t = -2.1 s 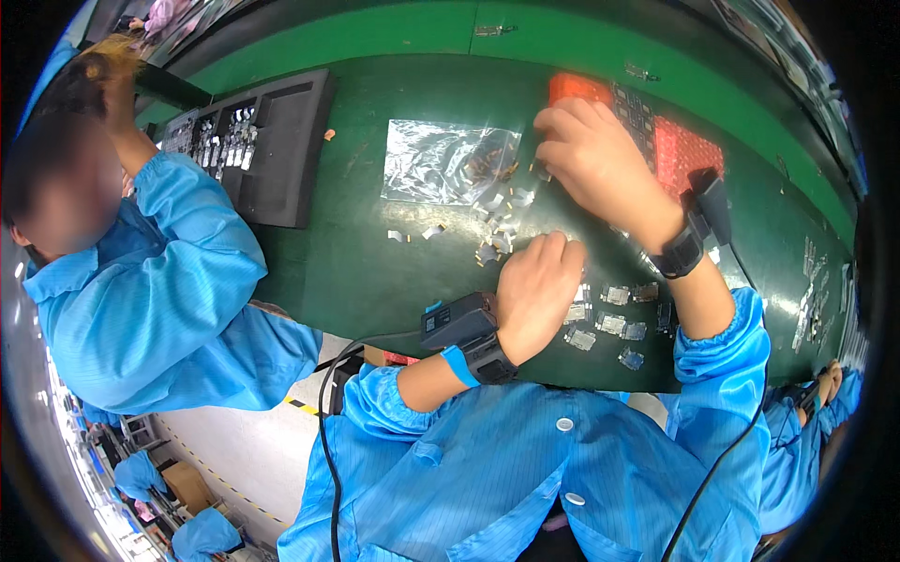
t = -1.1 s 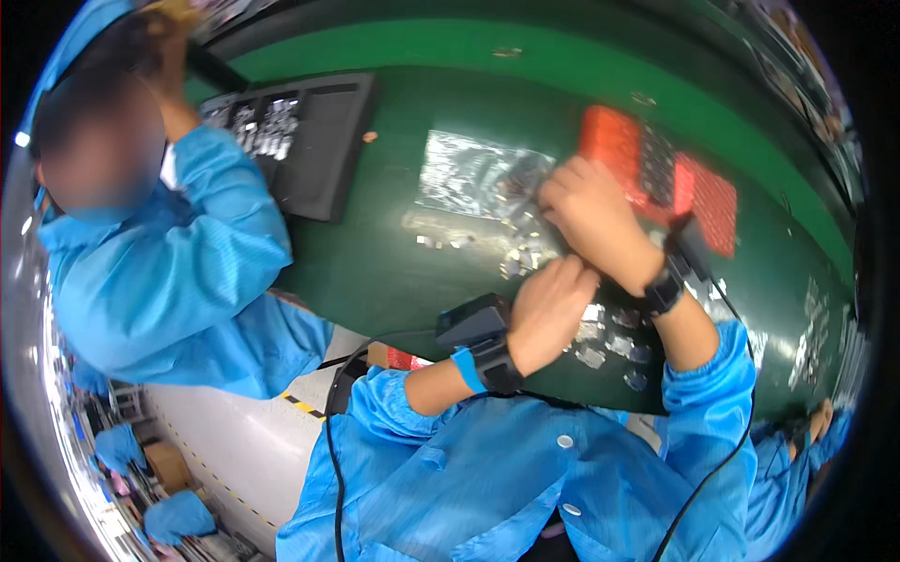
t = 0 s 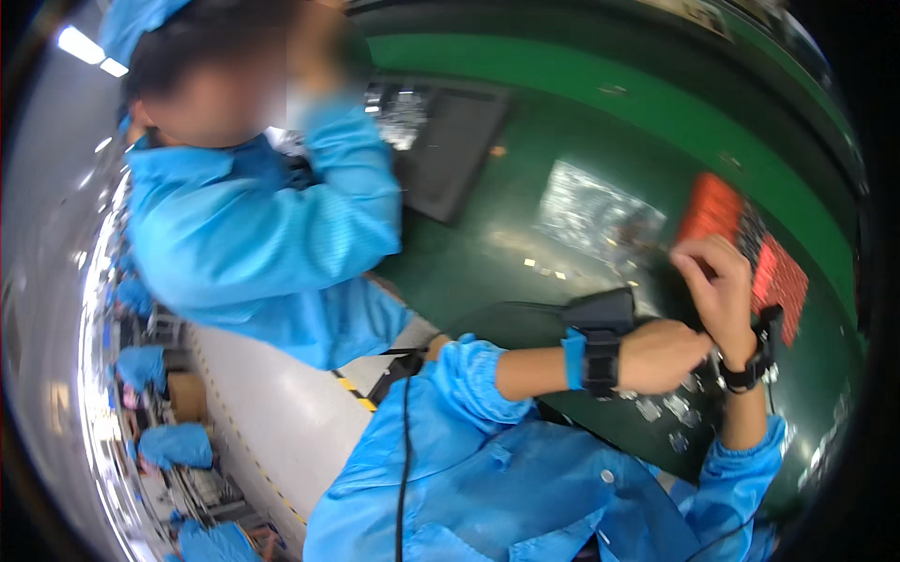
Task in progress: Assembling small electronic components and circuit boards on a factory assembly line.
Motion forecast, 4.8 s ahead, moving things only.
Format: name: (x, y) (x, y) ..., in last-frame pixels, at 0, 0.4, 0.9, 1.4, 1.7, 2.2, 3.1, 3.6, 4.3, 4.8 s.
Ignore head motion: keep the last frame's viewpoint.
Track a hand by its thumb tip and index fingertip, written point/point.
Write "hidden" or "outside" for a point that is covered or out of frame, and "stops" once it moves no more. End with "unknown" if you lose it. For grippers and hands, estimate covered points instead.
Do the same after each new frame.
short flex ribbon cable: hidden (739, 300) (709, 312) (712, 305) (713, 311) (713, 314) (712, 321) stops
left hand: (683, 366)/(691, 353) (698, 310)/(709, 298) (697, 308)/(698, 304) (700, 303)/(698, 303) (699, 316)/(700, 307) (696, 319)/(699, 312) (689, 326)/(694, 308) (688, 326)/(693, 310) (686, 328)/(692, 312) (689, 327)/(696, 306)
right hand: (685, 260)/(686, 256) (733, 318)/(743, 298) (707, 330)/(722, 291) (715, 322)/(723, 294) (714, 321)/(718, 309) (721, 320)/(725, 316) (711, 330)/(716, 326) (712, 329)/(716, 328) (704, 330)/(708, 331) (702, 327)/(707, 329)

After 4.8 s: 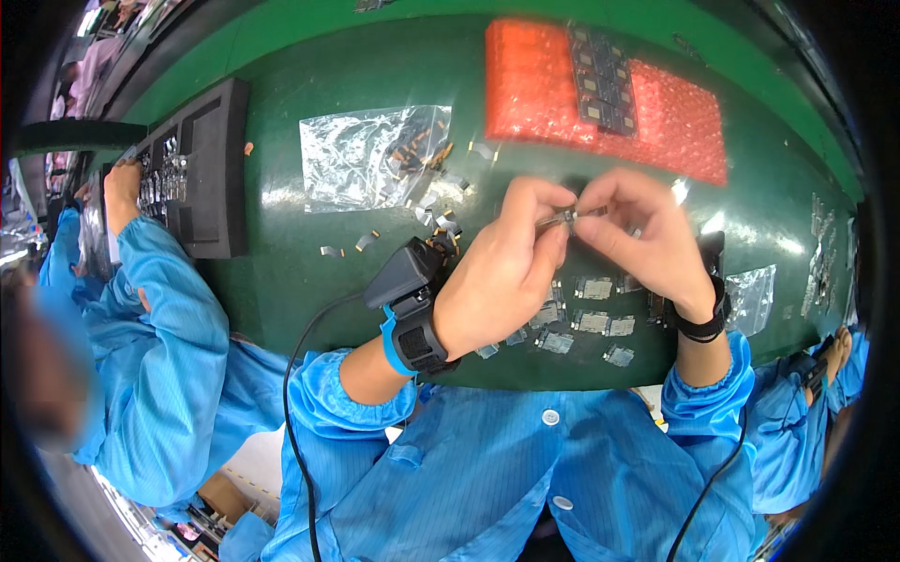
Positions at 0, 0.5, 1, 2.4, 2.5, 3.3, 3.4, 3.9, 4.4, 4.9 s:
small silver circuit board: (558, 218) (554, 234) (515, 6) stops
small silver circuit board: hidden hidden (488, 305) (509, 223) (515, 209) (528, 213) (529, 214) (532, 216) (536, 215) (541, 218)
left hand: (558, 230)/(558, 198) (551, 224)/(554, 169) (464, 259)/(471, 241) (505, 241)/(506, 228) (510, 230)/(513, 220) (538, 221)/(540, 206) (536, 221)/(542, 205) (538, 227)/(542, 209) stops
right hand: (579, 222)/(590, 220) (576, 221)/(576, 214) outside (566, 166)/(561, 160) (582, 173)/(577, 167) (591, 212)/(586, 204) (590, 215)/(584, 207) (582, 218)/(585, 213) (579, 222)/(581, 220) (578, 220)/(582, 222)

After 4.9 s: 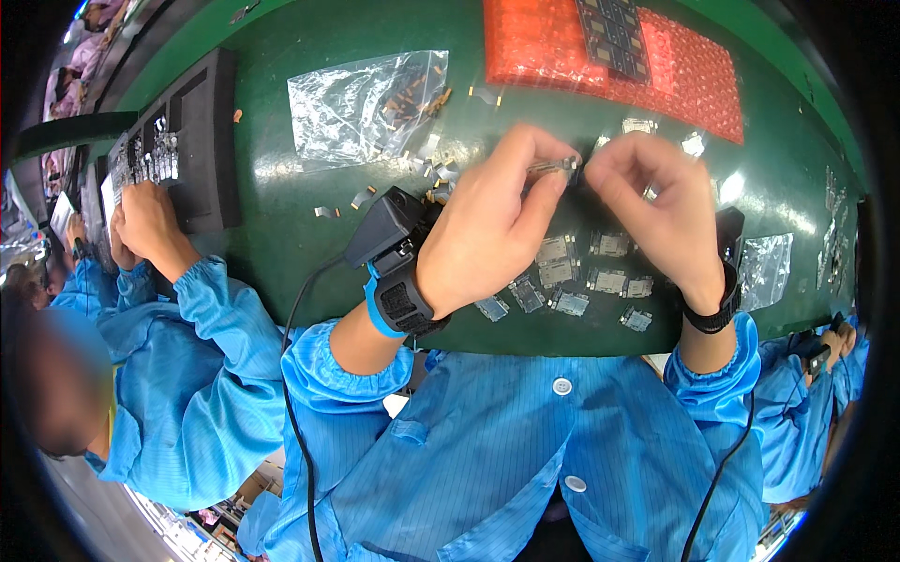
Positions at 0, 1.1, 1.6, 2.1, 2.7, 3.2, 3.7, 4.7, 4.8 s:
small silver circuit board: (554, 167) (557, 173) (551, 179) outside hidden hidden hidden hidden hidden
small silver circuit board: (492, 306) (492, 306) (492, 306) (492, 306) (481, 289) (472, 274) (455, 247) (546, 135) (546, 136)
short flex ribbon cable: hidden hidden hidden hidden hidden hidden (504, 135) (600, 149) (600, 151)
left hand: (555, 183)/(558, 157) (556, 186)/(566, 134) (562, 197)/(566, 118) (494, 237)/(505, 206) (507, 310)/(510, 270) (475, 288)/(465, 249) (466, 264)/(450, 230) (548, 150)/(564, 148) (548, 154)/(563, 153)
right hand: (595, 170)/(600, 172) (587, 173)/(590, 177) (582, 189)/(587, 182) outside (480, 158)/(472, 151) (487, 153)/(489, 142) (528, 127)/(527, 114) (621, 154)/(616, 117) (620, 157)/(615, 122)

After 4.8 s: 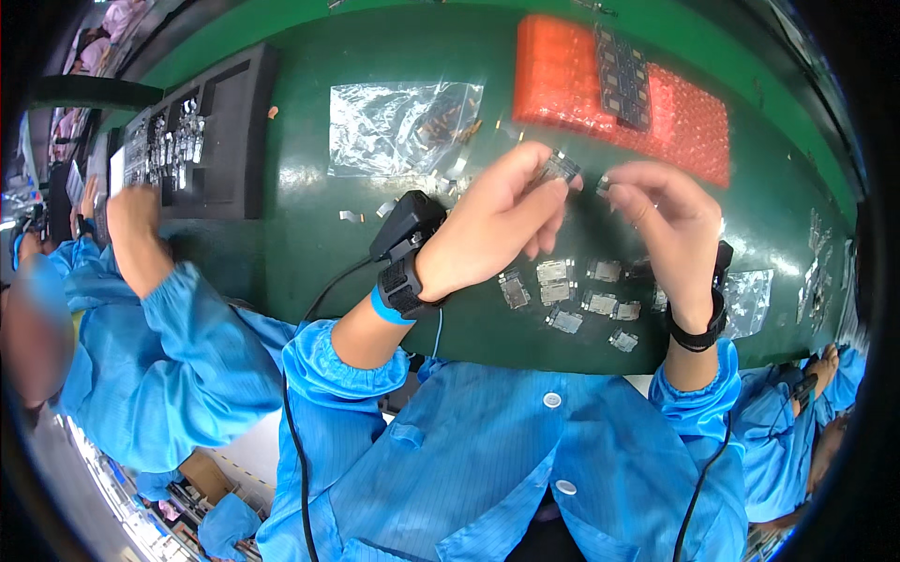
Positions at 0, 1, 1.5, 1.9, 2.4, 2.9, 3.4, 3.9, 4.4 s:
small silver circuit board: (560, 169) (560, 188) stops
short flex ribbon cable: (603, 184) (599, 194) (596, 195) (593, 192) (588, 194) (583, 196) (579, 197) (584, 193) (593, 200)
left hand: (561, 183)/(572, 185) (562, 205)/(552, 223) (558, 208)/(548, 223) (554, 204)/(555, 204) (556, 211)/(557, 199) (556, 210)/(554, 200) (555, 213)/(550, 204) (559, 209)/(555, 204) (561, 214)/(553, 212)
right hand: (620, 189)/(617, 160) (602, 203)/(605, 199) (601, 205)/(601, 200) (600, 204)/(599, 199) (595, 199)/(598, 198) unknown

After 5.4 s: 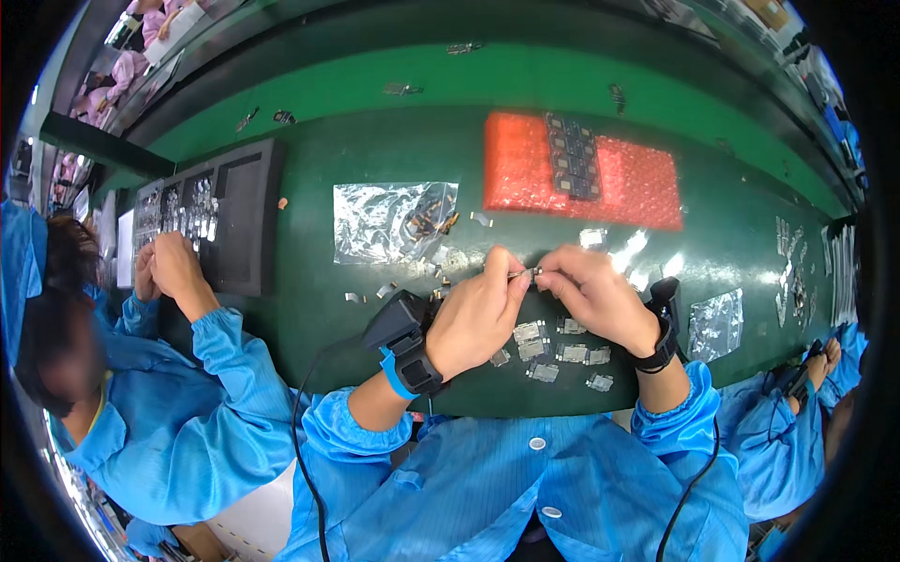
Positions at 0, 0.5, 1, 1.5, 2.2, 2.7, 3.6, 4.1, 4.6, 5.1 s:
small silver circuit board: (523, 273) (531, 286) (641, 136) (641, 136) (641, 136) (641, 136) (641, 136) hidden hidden hidden
small silver circuit board: (499, 357) (499, 357) hidden hidden (488, 355) (512, 308) (540, 280) (537, 268) (533, 264) (533, 273)
short flex ribbon cable: hidden hidden hidden hidden (530, 254) (604, 268) (596, 261) (581, 270) (557, 270) (571, 270)
left hand: (524, 278)/(509, 271) (528, 288)/(522, 280) (511, 358)/(510, 345) (519, 368)/(517, 343) (476, 360)/(489, 340) (518, 311)/(511, 295) (531, 279)/(515, 266) (545, 285)/(540, 253) (534, 272)/(540, 261) (544, 283)/(548, 274)
right hand: (544, 280)/(548, 275) (548, 280)/(547, 270) (682, 100)/(691, 91) (511, 259)/(509, 252) (544, 255)/(542, 245) (601, 283)/(595, 271) (592, 279)/(597, 257) (588, 276)/(598, 264) (562, 282)/(562, 277) (577, 278)/(574, 265)

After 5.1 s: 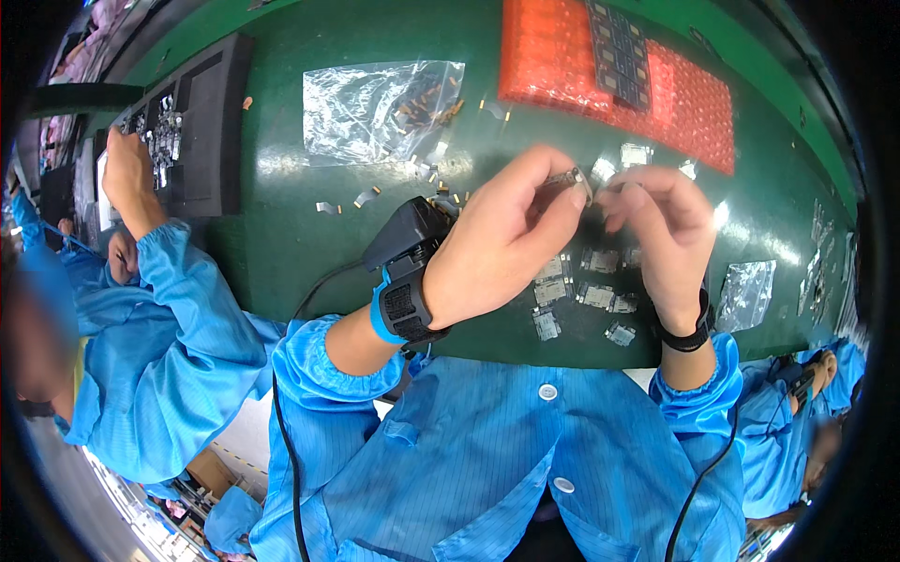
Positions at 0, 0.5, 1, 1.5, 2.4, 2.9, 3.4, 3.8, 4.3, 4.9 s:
small silver circuit board: (565, 181) (568, 184) (570, 189) (571, 188) (582, 187) (597, 205) (699, 20) stops
short flex ribbon cable: (610, 188) (616, 184) (600, 194) (607, 193) (609, 187) (592, 205) hidden hidden hidden hidden
left hand: (576, 199)/(579, 189) (571, 199)/(571, 173) (570, 208)/(569, 182) (571, 210)/(569, 183) (572, 210)/(573, 177) (563, 220)/(569, 155) (551, 264)/(564, 232) (544, 330)/(558, 317) (542, 337)/(550, 324) (584, 297)/(585, 274)
right hand: (617, 199)/(615, 183) (615, 195)/(616, 190) (604, 194)/(617, 199) (604, 199)/(618, 205) (593, 201)/(607, 195) (590, 213)/(589, 201) (722, 25)/(712, 14) (623, 75)/(610, 61) (461, 195)/(457, 183) (538, 158)/(533, 145)

